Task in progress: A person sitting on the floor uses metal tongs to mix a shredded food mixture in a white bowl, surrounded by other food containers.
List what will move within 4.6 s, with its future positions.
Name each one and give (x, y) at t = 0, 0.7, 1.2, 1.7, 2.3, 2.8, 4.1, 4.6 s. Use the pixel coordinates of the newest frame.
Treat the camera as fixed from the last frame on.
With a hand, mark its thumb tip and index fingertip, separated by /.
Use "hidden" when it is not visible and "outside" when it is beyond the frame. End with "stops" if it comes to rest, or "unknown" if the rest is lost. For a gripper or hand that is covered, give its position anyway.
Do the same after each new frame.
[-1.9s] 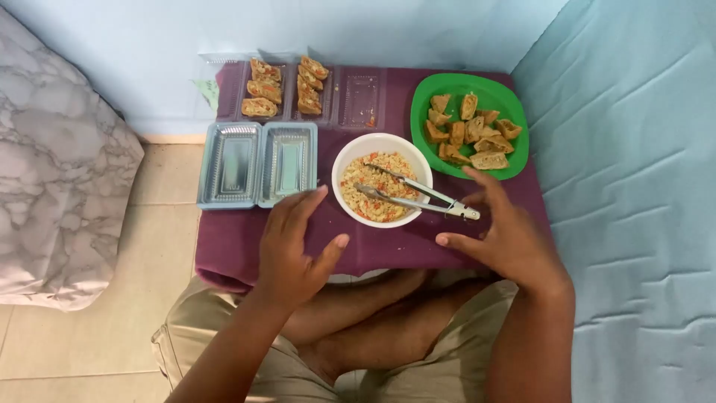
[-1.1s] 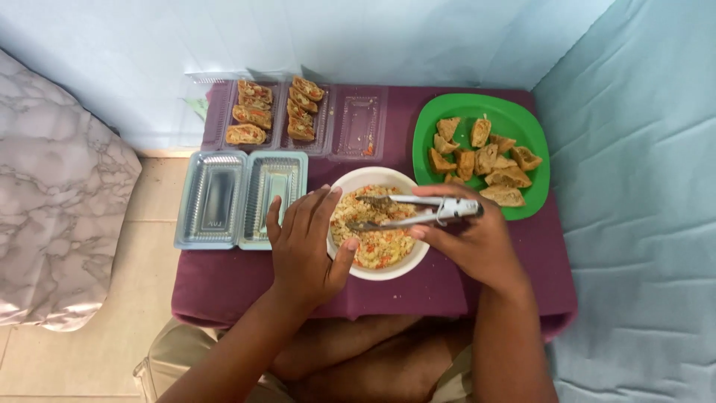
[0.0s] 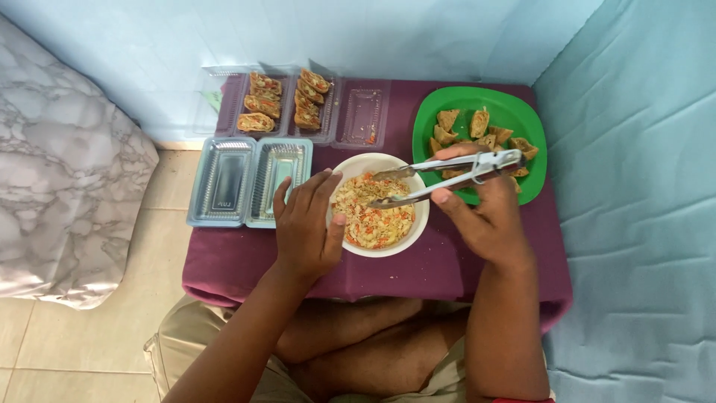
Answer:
metal tongs: (445, 176) (420, 179) (415, 188) (408, 209) (410, 219) (430, 221) (434, 176) (434, 204)
right hand: (437, 189)/(440, 163) (410, 190)/(412, 173) (410, 203)/(406, 190) (399, 227)/(398, 195) (401, 232)/(396, 207) (417, 240)/(411, 209) (422, 187)/(429, 178) (415, 221)/(415, 193)

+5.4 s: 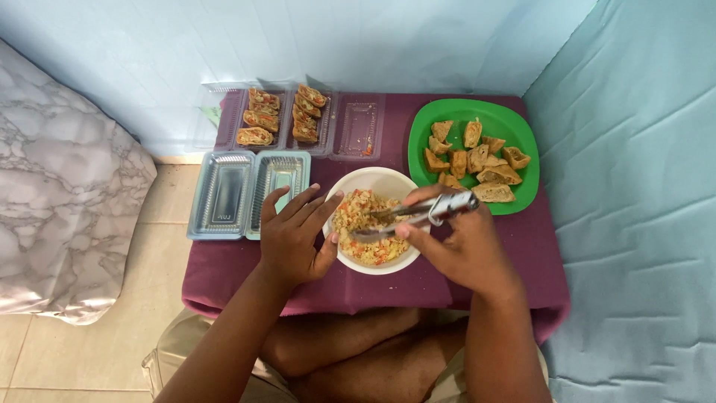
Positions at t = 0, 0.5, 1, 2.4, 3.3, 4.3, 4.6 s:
metal tongs: (418, 215) (457, 226) (447, 213) (443, 242) (416, 213) (426, 224) (450, 240)
right hand: (406, 230)/(406, 214) (435, 246)/(438, 215) (424, 228)/(428, 200) (423, 267)/(419, 238) (403, 227)/(397, 201) (412, 233)/(406, 216) (433, 254)/(422, 234)

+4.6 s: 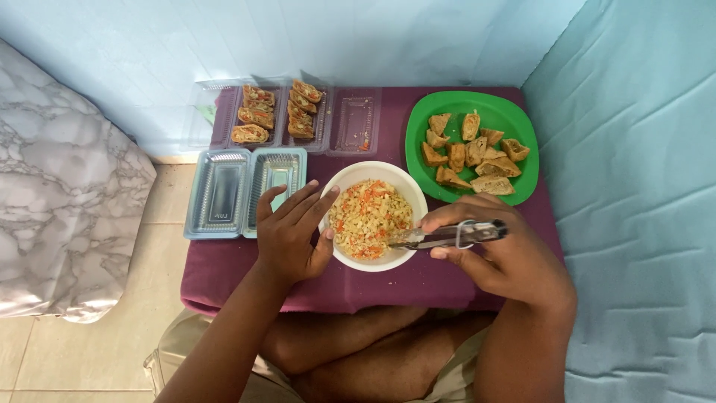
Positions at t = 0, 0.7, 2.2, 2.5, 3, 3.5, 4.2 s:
metal tongs: (447, 235) (445, 232) (426, 210) (412, 223) (389, 235) (438, 207) (412, 224)
right hand: (431, 250)/(420, 230) (431, 246)/(423, 230) (412, 226)/(412, 200) (399, 241)/(400, 215) (381, 251)/(374, 225) (414, 224)/(421, 195) (396, 235)/(395, 216)

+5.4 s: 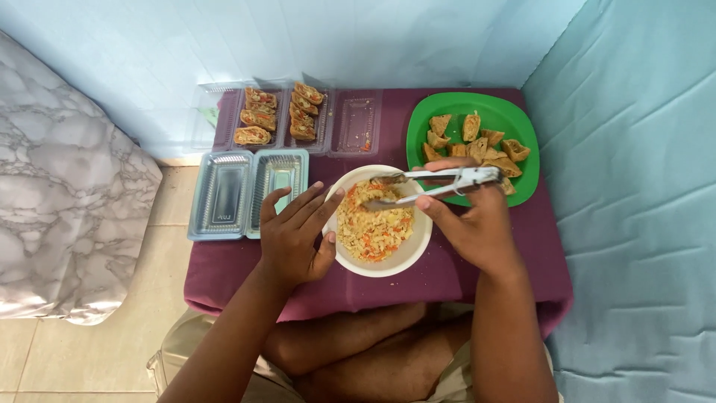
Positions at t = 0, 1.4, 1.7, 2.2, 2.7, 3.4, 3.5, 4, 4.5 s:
metal tongs: (433, 184) (443, 208) (420, 206) (419, 230) (432, 190) (426, 211) (428, 216) (450, 214) (452, 219)
right hand: (413, 199)/(425, 185) (416, 226)/(431, 192) (403, 219)/(409, 197) (403, 243)/(405, 220) (414, 204)/(426, 185) (404, 224)/(408, 202) (407, 231)/(408, 208) (427, 231)/(433, 206) (427, 233)/(435, 211)

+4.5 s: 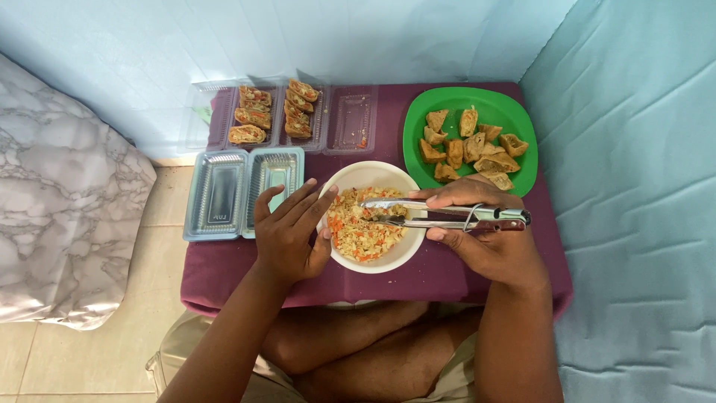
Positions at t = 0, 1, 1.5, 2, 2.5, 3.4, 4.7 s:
metal tongs: (445, 214) (451, 213) (454, 208) (446, 224) (411, 224) (436, 212) (435, 206)
right hand: (421, 228)/(428, 206) (432, 227)/(442, 209) (427, 227)/(443, 193) (424, 249)/(426, 210) (399, 242)/(397, 216) (411, 228)/(417, 205) (409, 225)/(423, 188)

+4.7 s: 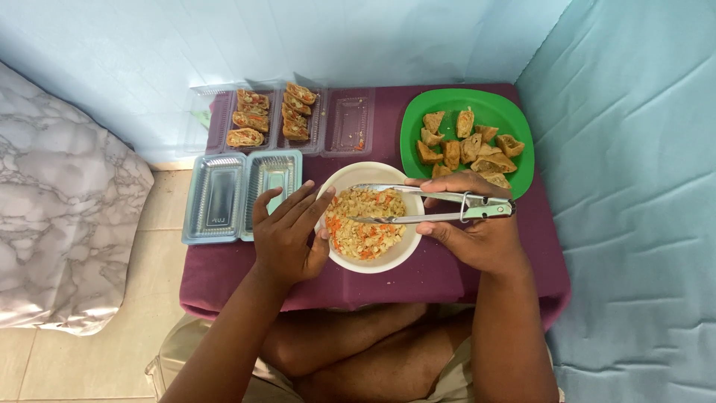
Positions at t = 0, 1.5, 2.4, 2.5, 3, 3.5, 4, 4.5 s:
metal tongs: (432, 206) (431, 207) (438, 211) (437, 207) (427, 197) (415, 200) (423, 200) (428, 210)
right hand: (407, 225)/(420, 189) (408, 220)/(416, 200) (421, 230)/(424, 197) (420, 223)/(425, 194) (406, 216)/(412, 194) (392, 216)/(399, 193) (395, 212)/(403, 192) (405, 232)/(412, 193)

